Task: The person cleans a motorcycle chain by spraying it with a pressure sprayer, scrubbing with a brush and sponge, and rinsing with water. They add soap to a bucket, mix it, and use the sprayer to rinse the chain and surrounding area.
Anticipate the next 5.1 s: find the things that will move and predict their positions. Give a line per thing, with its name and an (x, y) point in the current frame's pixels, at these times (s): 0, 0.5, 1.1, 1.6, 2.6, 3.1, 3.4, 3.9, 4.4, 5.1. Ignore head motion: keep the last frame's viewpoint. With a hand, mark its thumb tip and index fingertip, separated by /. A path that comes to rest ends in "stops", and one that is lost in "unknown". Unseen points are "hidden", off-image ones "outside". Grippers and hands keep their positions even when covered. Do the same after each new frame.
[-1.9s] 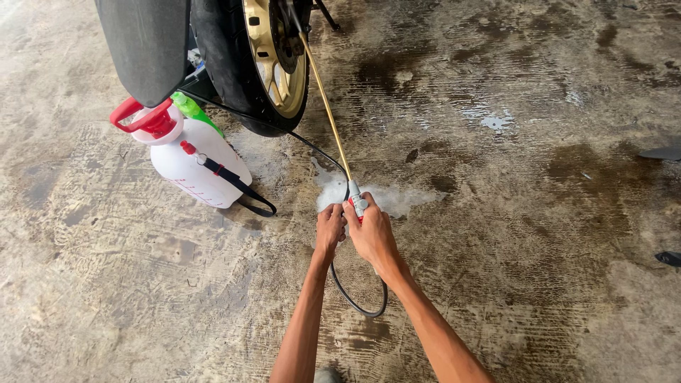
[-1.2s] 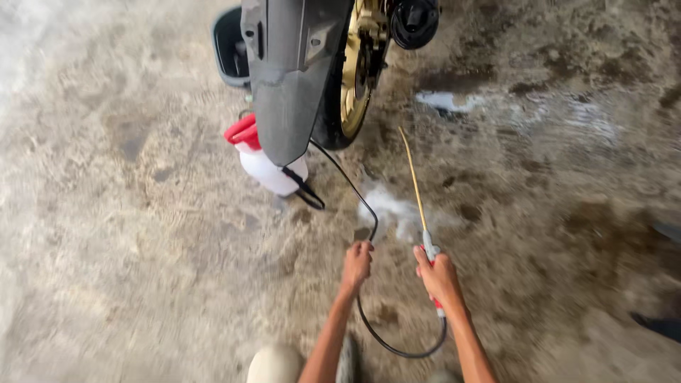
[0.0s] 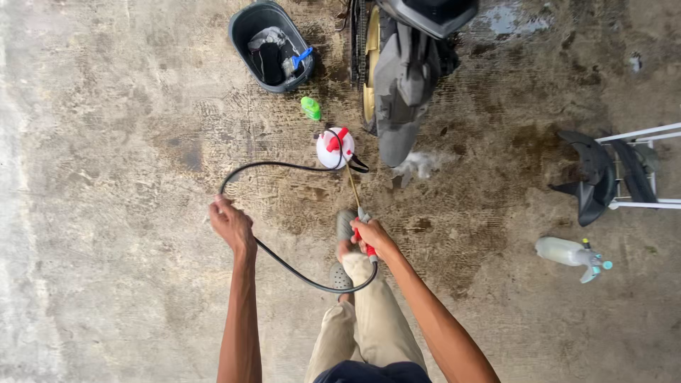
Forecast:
white pressure sprayer with red pump handle: (335, 148) (335, 148) (335, 148) (335, 148) (335, 148) (335, 148) (335, 148) (344, 128) (328, 131) (326, 129)
brass spray wand with red grip: (360, 211) (341, 178) (341, 144) (341, 142) (331, 145) (309, 162) (311, 144) stops
black sprayer hose: (222, 191) (222, 157) (210, 126) (271, 132) (277, 105) stops
green dish soap bottle: (311, 107) (311, 107) (311, 107) (311, 107) (356, 98) (344, 81) stops
left hand: (219, 200)/(232, 205) (237, 202)/(230, 198) (218, 169)/(216, 177) (273, 168)/(271, 170) (347, 114)/(348, 98) (306, 132)/(305, 133) (324, 132)/(325, 118) (340, 139)/(332, 135) (321, 148)/(319, 150) (324, 144)/(324, 144)
right hand: (353, 225)/(354, 233) (326, 179)/(325, 191) (308, 139)/(315, 142) (315, 134)/(315, 139) (305, 146)/(305, 148) (292, 171)/(299, 177) (321, 165)/(326, 168) (345, 122)/(345, 128) (326, 126)/(324, 132) (321, 120)/(319, 131)

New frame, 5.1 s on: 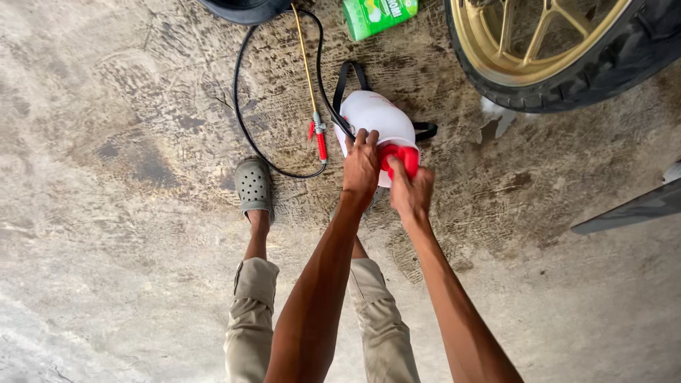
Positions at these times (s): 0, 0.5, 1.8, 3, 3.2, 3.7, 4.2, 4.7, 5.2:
white pressure sprayer with red pump handle: (378, 130) (374, 130) (386, 147) (388, 142) (390, 145) (387, 145) (384, 140) stops
left hand: (377, 149)/(375, 148) (371, 148)/(365, 139) (387, 164)/(383, 161) (383, 160)/(379, 158) (388, 163)/(385, 162) (380, 161)/(376, 161) (381, 162)/(377, 160) (379, 156)/(374, 153) (382, 156)/(377, 154)
right hand: (389, 154)/(391, 178) (401, 193)/(402, 216) (409, 171)/(410, 200) (443, 216)/(432, 240) (418, 185)/(418, 218) (432, 215)/(432, 246) (400, 163)/(404, 192) (406, 179)/(415, 208) (401, 172)/(407, 198)

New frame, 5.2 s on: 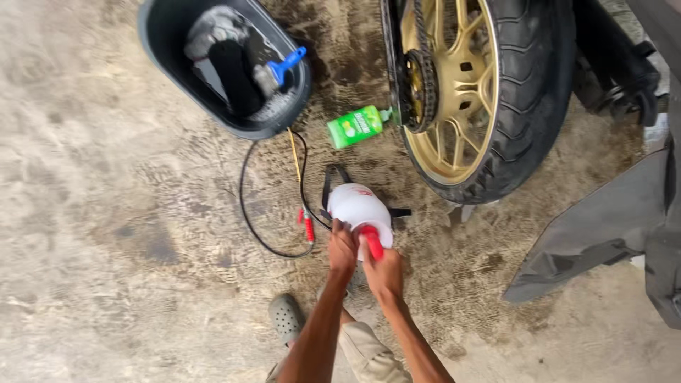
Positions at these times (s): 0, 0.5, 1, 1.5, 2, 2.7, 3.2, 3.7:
left hand: (355, 229)/(351, 228) (350, 231)/(347, 234) (349, 227)/(343, 232) (349, 232)/(346, 233) (348, 237)/(345, 232) (351, 237)/(347, 234) (348, 242)/(346, 246) (349, 242)/(347, 238)
right hand: (362, 238)/(369, 259) (359, 232)/(368, 255) (356, 248)/(368, 273) (359, 255)/(369, 285) (351, 241)/(365, 263) (354, 231)/(362, 254) (355, 258)/(365, 285) (352, 246)/(363, 266)

